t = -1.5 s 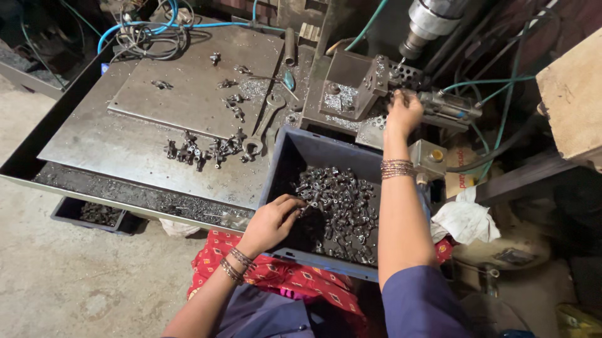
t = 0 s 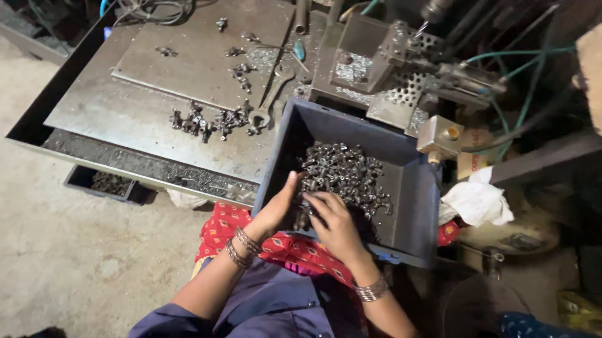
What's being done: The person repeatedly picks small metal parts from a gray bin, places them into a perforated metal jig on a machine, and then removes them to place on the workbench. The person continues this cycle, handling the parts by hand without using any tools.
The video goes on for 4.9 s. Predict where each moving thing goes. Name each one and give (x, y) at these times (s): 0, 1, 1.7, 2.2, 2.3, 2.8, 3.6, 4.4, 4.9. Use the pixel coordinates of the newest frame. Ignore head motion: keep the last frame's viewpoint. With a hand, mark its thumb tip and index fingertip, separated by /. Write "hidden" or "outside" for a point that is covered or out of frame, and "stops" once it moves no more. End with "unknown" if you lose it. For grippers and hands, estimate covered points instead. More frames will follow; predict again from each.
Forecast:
small dark metal rocker arm: (306, 201) (335, 202) (335, 201) (333, 202) (331, 201) (332, 202) (330, 201) (402, 79) (415, 109)
handful of small metal parts: (224, 122) (219, 120) (216, 120) (307, 196) (307, 196) (309, 197) (309, 197) stops
left hand: (295, 179)/(308, 177) (227, 126)/(224, 106) (211, 102)/(216, 106) (309, 206)/(302, 198) (310, 207)/(304, 198) (310, 207)/(304, 199) (310, 208)/(304, 199) (307, 201)/(299, 195) (307, 203)/(301, 196)
right hand: (312, 217)/(306, 195) (337, 209)/(339, 197) (334, 209)/(337, 197) (333, 209)/(335, 198) (333, 209)/(335, 197) (332, 208)/(334, 196) (331, 207)/(332, 196) (411, 52)/(404, 59) (410, 93)/(408, 96)

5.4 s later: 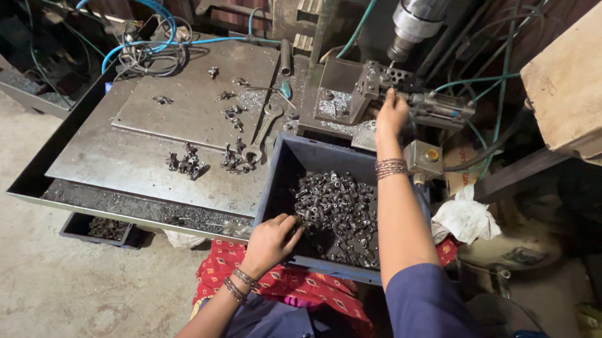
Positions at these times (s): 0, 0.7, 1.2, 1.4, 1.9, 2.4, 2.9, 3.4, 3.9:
handful of small metal parts: (297, 223) (298, 227) (303, 218) (302, 216) (313, 226) (221, 189) hidden hidden hidden
small dark metal rocker arm: hidden hidden (317, 221) (315, 221) (341, 215) (363, 227) (349, 231) (344, 228) (341, 224)
handful of small metal parts: (194, 167) (194, 167) (194, 167) (194, 167) (194, 167) (194, 167) (197, 165) (208, 160) (282, 199)
left hand: (301, 230)/(293, 226) (302, 236)/(296, 227) (308, 214)/(311, 212) (308, 207)/(308, 203) (318, 220)/(324, 219) (221, 174)/(227, 182) (207, 167)/(209, 161) (200, 148)/(210, 149) (290, 201)/(286, 191)
right hand: (394, 85)/(386, 92) (437, 172)/(433, 156) (326, 231)/(320, 211) (321, 232)/(316, 218) (349, 216)/(348, 208) (368, 232)/(364, 217) (345, 237)/(345, 227) (340, 233)/(340, 224) (338, 230)/(334, 223)

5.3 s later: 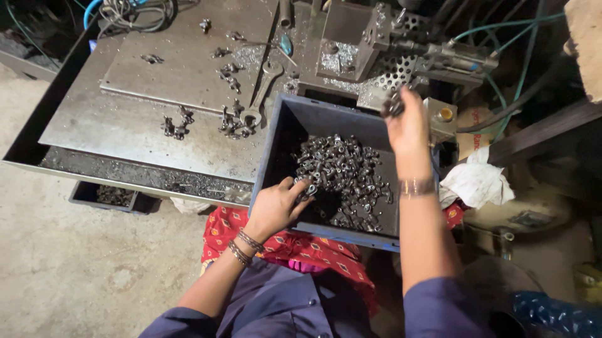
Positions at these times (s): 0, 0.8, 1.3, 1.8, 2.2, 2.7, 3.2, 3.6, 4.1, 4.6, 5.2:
small dark metal rocker arm: (403, 45) (360, 115) hidden hidden hidden hidden hidden hidden hidden hidden hidden
small dark metal rocker arm: (394, 103) (394, 97) (411, 48) (406, 47) (411, 46) stops
small dark metal rocker arm: hidden hidden hidden hidden hidden hidden (329, 190) (357, 189) (355, 186) (354, 189) (351, 189)
right hand: (404, 88)/(397, 89) (390, 86)/(389, 89) (407, 38)/(416, 36) (394, 53)/(400, 37) (442, 128)/(451, 108) (424, 140)/(436, 117) (334, 186)/(332, 179) (366, 185)/(354, 179) (364, 185)/(356, 186) (363, 184)/(356, 188) (359, 183)/(350, 182)

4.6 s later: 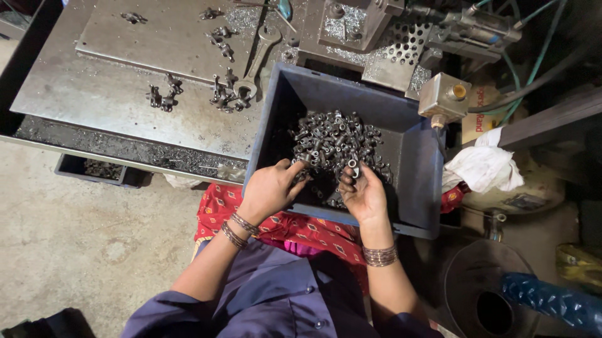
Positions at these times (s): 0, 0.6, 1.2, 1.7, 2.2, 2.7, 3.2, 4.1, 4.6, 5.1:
small dark metal rocker arm: (353, 168) (350, 168) (350, 168) (350, 169) (351, 169) (392, 88) (416, 47) (416, 10) (425, 12) (425, 12)
right hand: (362, 163)/(356, 167) (359, 163)/(349, 161) (358, 163)/(349, 160) (359, 162)/(350, 160) (360, 162)/(350, 160) (404, 74)/(397, 76) (424, 20)/(416, 33) (412, 6)/(400, 8) (448, 109)/(455, 89) (427, 118)/(446, 89)

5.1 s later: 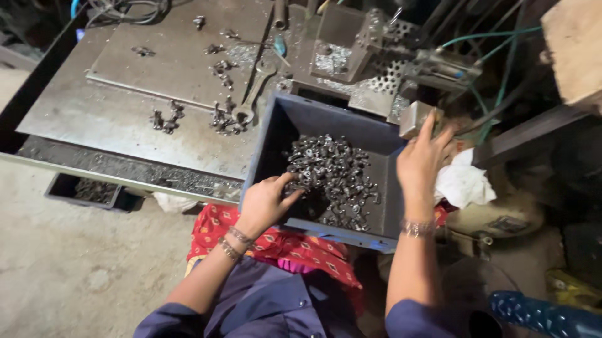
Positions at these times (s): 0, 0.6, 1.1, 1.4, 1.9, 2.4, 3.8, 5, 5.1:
small dark metal rocker arm: (401, 52) (401, 52) (401, 52) (401, 52) (401, 52) (401, 52) (401, 52) (402, 57) (398, 69)
small dark metal rocker arm: hidden (311, 188) (312, 188) (308, 188) (309, 186) (312, 181) (311, 185) (387, 75) (393, 81)
left hand: (301, 192)/(293, 177) (311, 199)/(293, 164) (299, 186)/(293, 170) (298, 189)/(295, 175) (302, 191)/(294, 178) (300, 194)/(295, 177) (302, 199)/(298, 179) stops
right hand: (408, 142)/(423, 117) (317, 188)/(316, 183) (316, 196)/(316, 184) (310, 199)/(312, 186) (308, 201)/(307, 184) (311, 195)/(312, 179) (315, 191)/(316, 180) (405, 50)/(396, 62) (401, 64)/(397, 78)

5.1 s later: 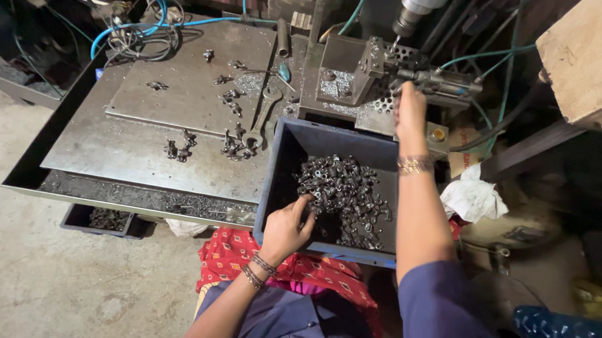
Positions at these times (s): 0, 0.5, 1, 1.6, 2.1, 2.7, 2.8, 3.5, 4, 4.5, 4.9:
small dark metal rocker arm: (395, 101) (406, 78) (406, 73) (399, 72) stops
left hand: (313, 214)/(311, 197) (312, 215)/(309, 198) (310, 213)/(306, 196) (307, 214)/(295, 188) (307, 208)/(301, 177) (309, 201)/(304, 187) (308, 200)/(306, 192) (307, 203)/(302, 197) stops
right hand: (401, 83)/(398, 96) (402, 78)/(405, 73) (408, 73)/(400, 74) (438, 150)/(435, 135) (317, 213)/(308, 186) (320, 206)/(321, 202) (320, 206)/(321, 202) (314, 212)/(317, 199) (315, 212)/(318, 202) stops

